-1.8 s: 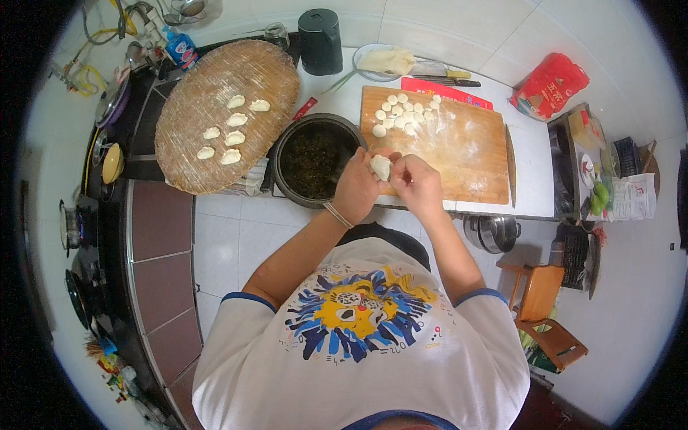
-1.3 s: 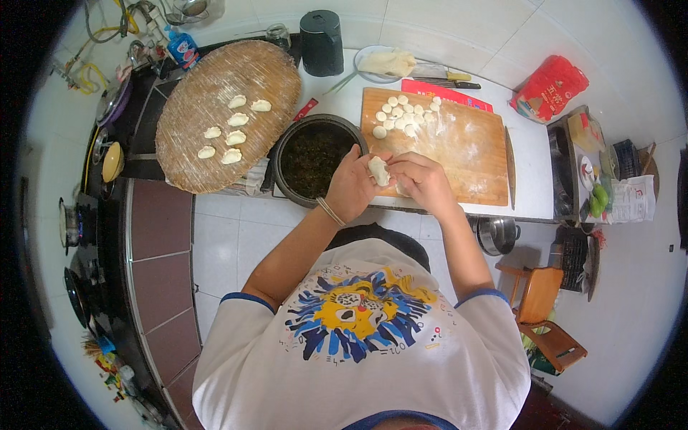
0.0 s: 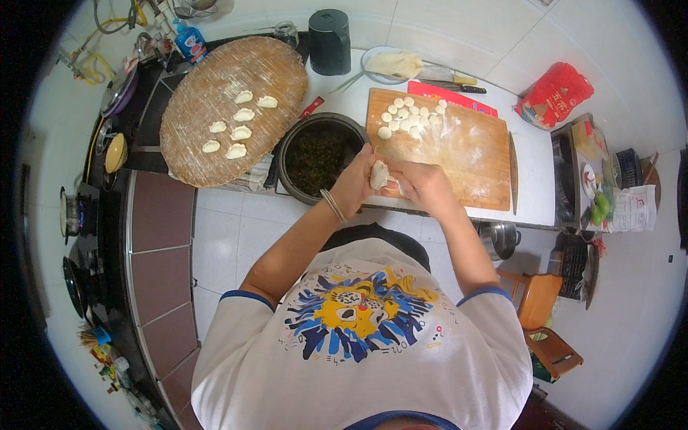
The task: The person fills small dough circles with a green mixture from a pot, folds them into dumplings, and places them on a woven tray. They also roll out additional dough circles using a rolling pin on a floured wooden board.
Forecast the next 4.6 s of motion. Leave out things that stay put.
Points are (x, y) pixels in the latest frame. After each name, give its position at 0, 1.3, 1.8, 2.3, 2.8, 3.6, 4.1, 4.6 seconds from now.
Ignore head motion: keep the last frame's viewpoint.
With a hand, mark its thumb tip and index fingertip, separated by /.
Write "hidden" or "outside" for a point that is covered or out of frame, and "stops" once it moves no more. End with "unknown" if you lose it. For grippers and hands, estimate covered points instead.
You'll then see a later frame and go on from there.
folded dumpling: (378, 175) (307, 147) (264, 121) stops
tapered wooden rolling pin: (514, 173) (514, 173) (514, 173) (514, 173) (514, 173) (508, 164) (499, 153) (460, 170)
round dough piece: (416, 132) (416, 132) (416, 132) (416, 131) (432, 145) (456, 167) (472, 171) hidden
left hand: (365, 142)/(397, 161) (277, 144)/(308, 133) (231, 143)/(257, 137) (341, 135)/(351, 137) (398, 166)/(399, 165) (448, 179)/(441, 168) (459, 179)/(452, 167) (440, 172)/(435, 151)
right hand: (399, 182)/(394, 167) (311, 150)/(304, 134) (274, 124)/(267, 112) (404, 143)/(408, 137) (423, 156)/(427, 142) (507, 191)/(515, 183) (508, 185)/(513, 174) (472, 180)/(473, 163)

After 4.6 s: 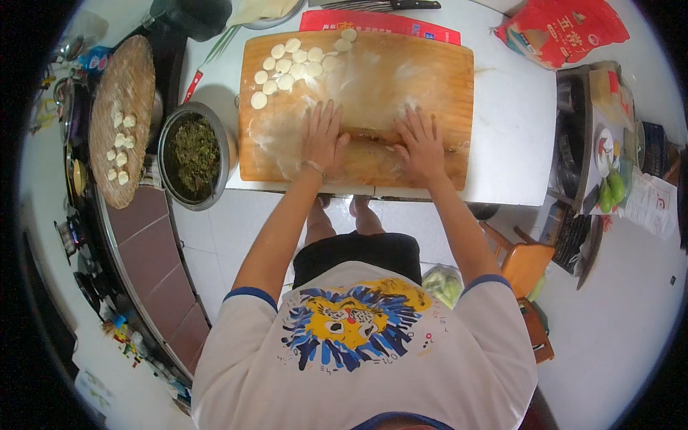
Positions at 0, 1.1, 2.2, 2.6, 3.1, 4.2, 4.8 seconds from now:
tapered wooden rolling pin: (372, 135) (378, 114) (365, 125) (358, 132) (356, 124) (394, 116) (383, 112)
left hand: (347, 137)/(338, 108) (370, 147)/(352, 130) (343, 130)/(330, 97) (330, 140)/(316, 109) (324, 127)/(311, 98) (363, 132)/(363, 130) (332, 128)/(326, 116)
right hand: (399, 145)/(400, 120) (409, 155)/(412, 136) (392, 132)/(398, 104) (387, 129)/(390, 101) (386, 113)/(390, 86) (407, 153)/(402, 156) (404, 150)/(411, 136)

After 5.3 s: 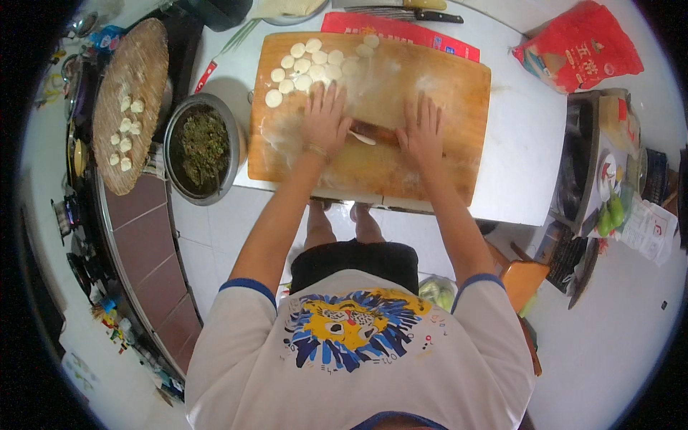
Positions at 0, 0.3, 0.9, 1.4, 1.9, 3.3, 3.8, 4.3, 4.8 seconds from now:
tapered wooden rolling pin: (375, 133) (366, 136) (377, 124) (417, 133) (373, 149) (423, 121) (388, 131) (360, 156) (360, 169)
round dough piece: (363, 137) (363, 137) (383, 143) (368, 156) (368, 156) (372, 141) (353, 148) (345, 153) (345, 153)
left hand: (346, 127)/(340, 98) (343, 138)/(337, 108) (373, 148)/(372, 141) (343, 165)/(352, 148) (346, 147)/(339, 116) (371, 174)/(377, 143) (358, 184)/(358, 151) (330, 164)/(321, 132) (339, 189)/(339, 160)
right hand: (396, 138)/(405, 111) (390, 152)/(399, 122) (407, 160)/(410, 156) (429, 173)/(437, 160) (398, 143)/(404, 117) (428, 163)/(434, 160) (418, 167)/(424, 152) (386, 169)/(389, 144) (384, 183)/(385, 164)

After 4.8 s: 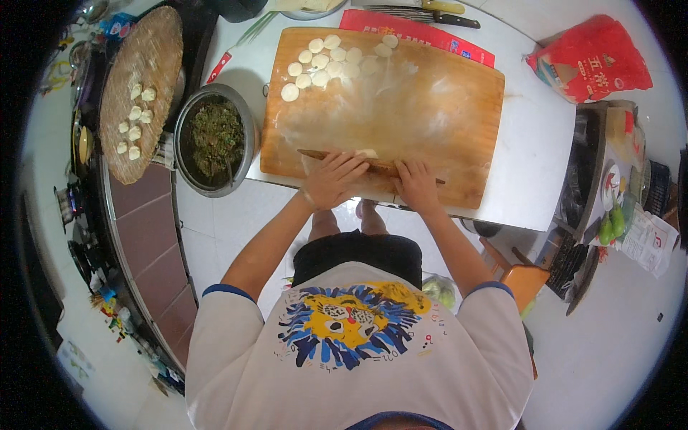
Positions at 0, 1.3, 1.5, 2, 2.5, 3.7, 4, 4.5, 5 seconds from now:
tapered wooden rolling pin: (373, 166) (409, 172) (426, 176) (435, 171) (447, 157) (436, 121) stops
round dough piece: (365, 157) (381, 130) (412, 112) (446, 85) stops
small dough disc: (389, 41) (389, 41) (389, 41) (389, 40) (377, 103) (371, 100) stops
small dough disc: (383, 51) (383, 51) (383, 51) (389, 87) (395, 124) (395, 136) stops
left hand: (351, 184)/(353, 155) (380, 118)/(379, 113) (409, 99)/(408, 94) (398, 57)/(392, 37) (383, 145)/(394, 115) (375, 154)/(376, 155) (376, 153)/(373, 154) (381, 154)/(374, 151) (377, 144)/(373, 148)
right hand: (395, 180)/(397, 161) (440, 183)/(440, 171) (452, 191)/(454, 179) (458, 194)/(464, 180) (462, 190)/(473, 178) (420, 161)/(421, 159) (414, 157)/(418, 158) (410, 157)/(416, 157) (410, 149)/(413, 158)

